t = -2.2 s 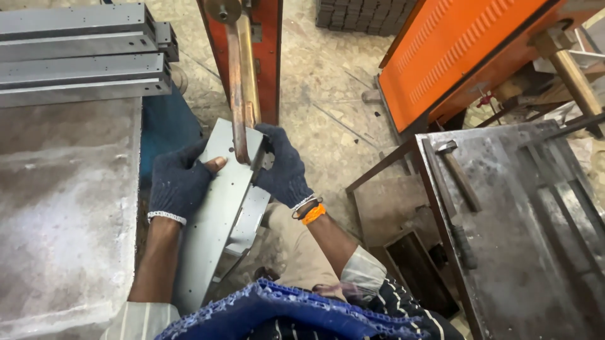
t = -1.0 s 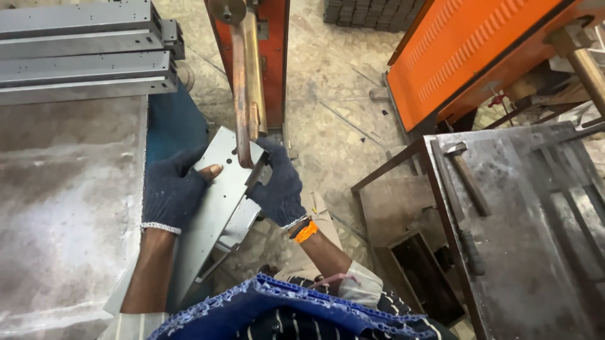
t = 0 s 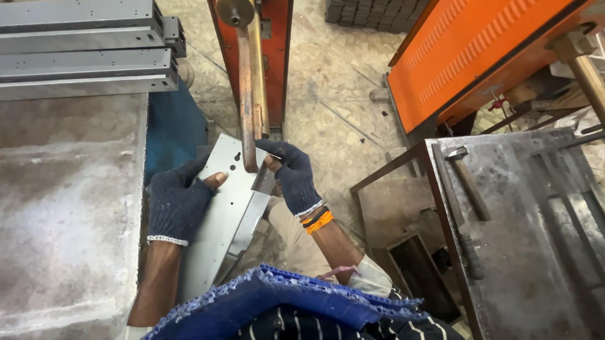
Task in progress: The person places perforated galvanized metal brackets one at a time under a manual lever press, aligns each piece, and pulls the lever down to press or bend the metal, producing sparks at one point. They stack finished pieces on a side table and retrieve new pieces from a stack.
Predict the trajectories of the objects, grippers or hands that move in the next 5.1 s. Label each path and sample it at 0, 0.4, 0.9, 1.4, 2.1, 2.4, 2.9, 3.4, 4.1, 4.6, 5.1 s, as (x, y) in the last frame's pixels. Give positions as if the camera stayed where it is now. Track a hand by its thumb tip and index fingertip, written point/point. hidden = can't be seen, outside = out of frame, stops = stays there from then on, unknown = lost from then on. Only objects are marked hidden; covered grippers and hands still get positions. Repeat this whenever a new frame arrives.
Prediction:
grey sheet-metal frame with vent slots: (215, 231) (212, 233) (208, 232) (208, 230) (213, 224) (214, 224) (195, 225) (183, 223) (192, 223) (200, 244) (218, 283)
left hand: (223, 176)/(208, 159) (223, 177)/(212, 159) (221, 174)/(215, 153) (222, 173)/(211, 154) (223, 162)/(213, 146) (225, 157)/(213, 142) (218, 165)/(208, 146) (217, 165)/(209, 151) (218, 157)/(210, 145) (206, 154)/(208, 173) (221, 190)/(215, 215)
right hand: (266, 158)/(260, 144) (268, 158)/(262, 147) (240, 184)/(263, 144) (243, 185)/(264, 145) (250, 173)/(268, 134) (247, 171)/(271, 135) (241, 182)/(267, 149) (238, 194)/(268, 158) (244, 182)/(270, 146) (248, 195)/(270, 158) (285, 221)/(287, 195)

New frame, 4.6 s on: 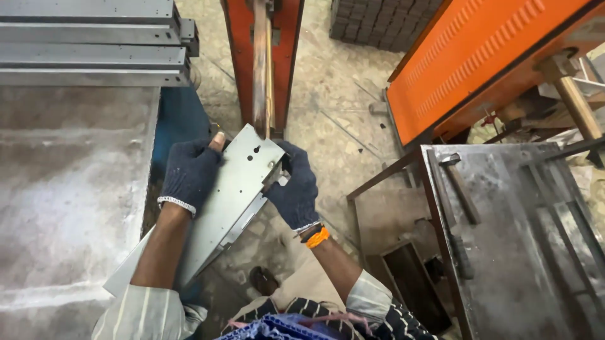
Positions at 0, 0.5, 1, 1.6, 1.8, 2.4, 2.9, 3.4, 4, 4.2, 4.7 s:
grey sheet-metal frame with vent slots: (210, 219) (234, 265) (285, 293) (345, 277) (352, 258) (502, 335) outside outside outside outside outside
small flat metal strip: hidden hidden (360, 189) (387, 207) (389, 187) (404, 156) (423, 189) (498, 208) (503, 198) (499, 196) (510, 197)
left hand: (222, 136)/(221, 156) (232, 170)/(225, 194) (303, 202)/(292, 180) (387, 219)/(378, 222) (391, 201)/(383, 208) (407, 163)/(406, 162) (446, 186)/(435, 191) (518, 216)/(501, 219) (522, 206)/(505, 209) (517, 205)/(502, 208) (528, 206)/(512, 208)
right hand: (257, 177)/(280, 144) (290, 202)/(294, 177) (373, 198)/(376, 193) (393, 292)/(392, 268) (382, 282)/(390, 274) (459, 268)/(479, 283) (544, 249)/(568, 265) outside (599, 202)/outside outside outside

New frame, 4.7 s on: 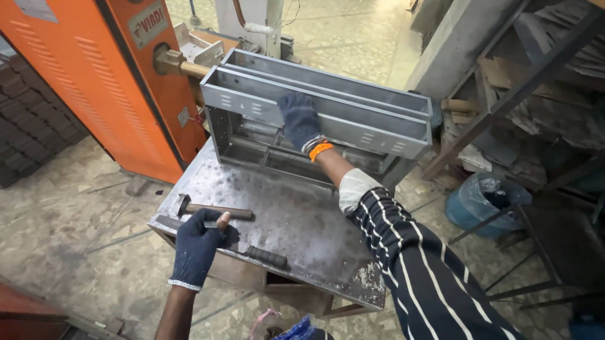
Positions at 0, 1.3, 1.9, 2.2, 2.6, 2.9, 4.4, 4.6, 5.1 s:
grey sheet-metal frame with vent slots: (312, 132) (277, 156) stops
small flat metal strip: (212, 224) outside outside outside outside hidden outside outside outside
left hand: (227, 216)/(227, 222) outside outside outside outside outside outside outside outside
right hand: (285, 121)/(281, 102) outside outside outside outside outside outside outside outside

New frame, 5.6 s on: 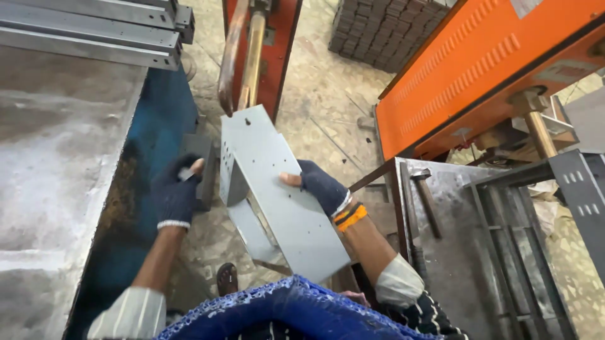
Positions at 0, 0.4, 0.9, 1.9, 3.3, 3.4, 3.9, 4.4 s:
grey sheet-metal frame with vent slots: (282, 196) (270, 189) (253, 190) (239, 189) (226, 190) (226, 189) (223, 187) (220, 190)
small flat metal strip: (186, 173) hidden hidden hidden (200, 131) stops
left hand: (200, 162)/(194, 160) (240, 161)/(223, 124) (236, 160)/(227, 124) (232, 169)/(221, 129) (200, 135)/(202, 127) (201, 135)/(204, 127) (201, 133)/(209, 122) (202, 134)/(208, 122)
right hand: (281, 179)/(271, 176) (278, 165)/(286, 153) (244, 189)/(271, 130) stops

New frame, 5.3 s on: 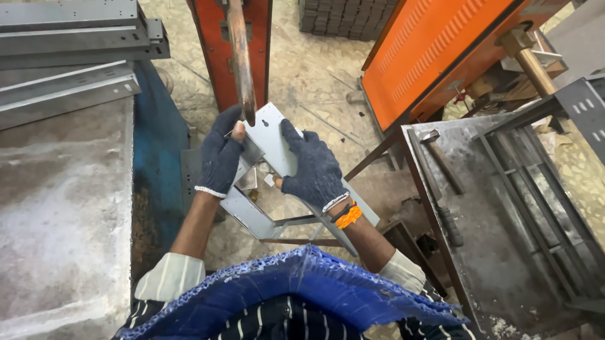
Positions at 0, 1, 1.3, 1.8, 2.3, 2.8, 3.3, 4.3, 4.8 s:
grey sheet-metal frame with vent slots: (289, 181) (298, 178) (298, 174) (306, 175) (308, 173) stops
left hand: (243, 125)/(242, 110) (242, 133)/(245, 118) (238, 132)/(239, 120) (236, 133)/(237, 123) (234, 132)/(234, 123) (238, 132)/(234, 118) (276, 144)/(239, 122) (268, 140)/(236, 123) (273, 142)/(238, 123)

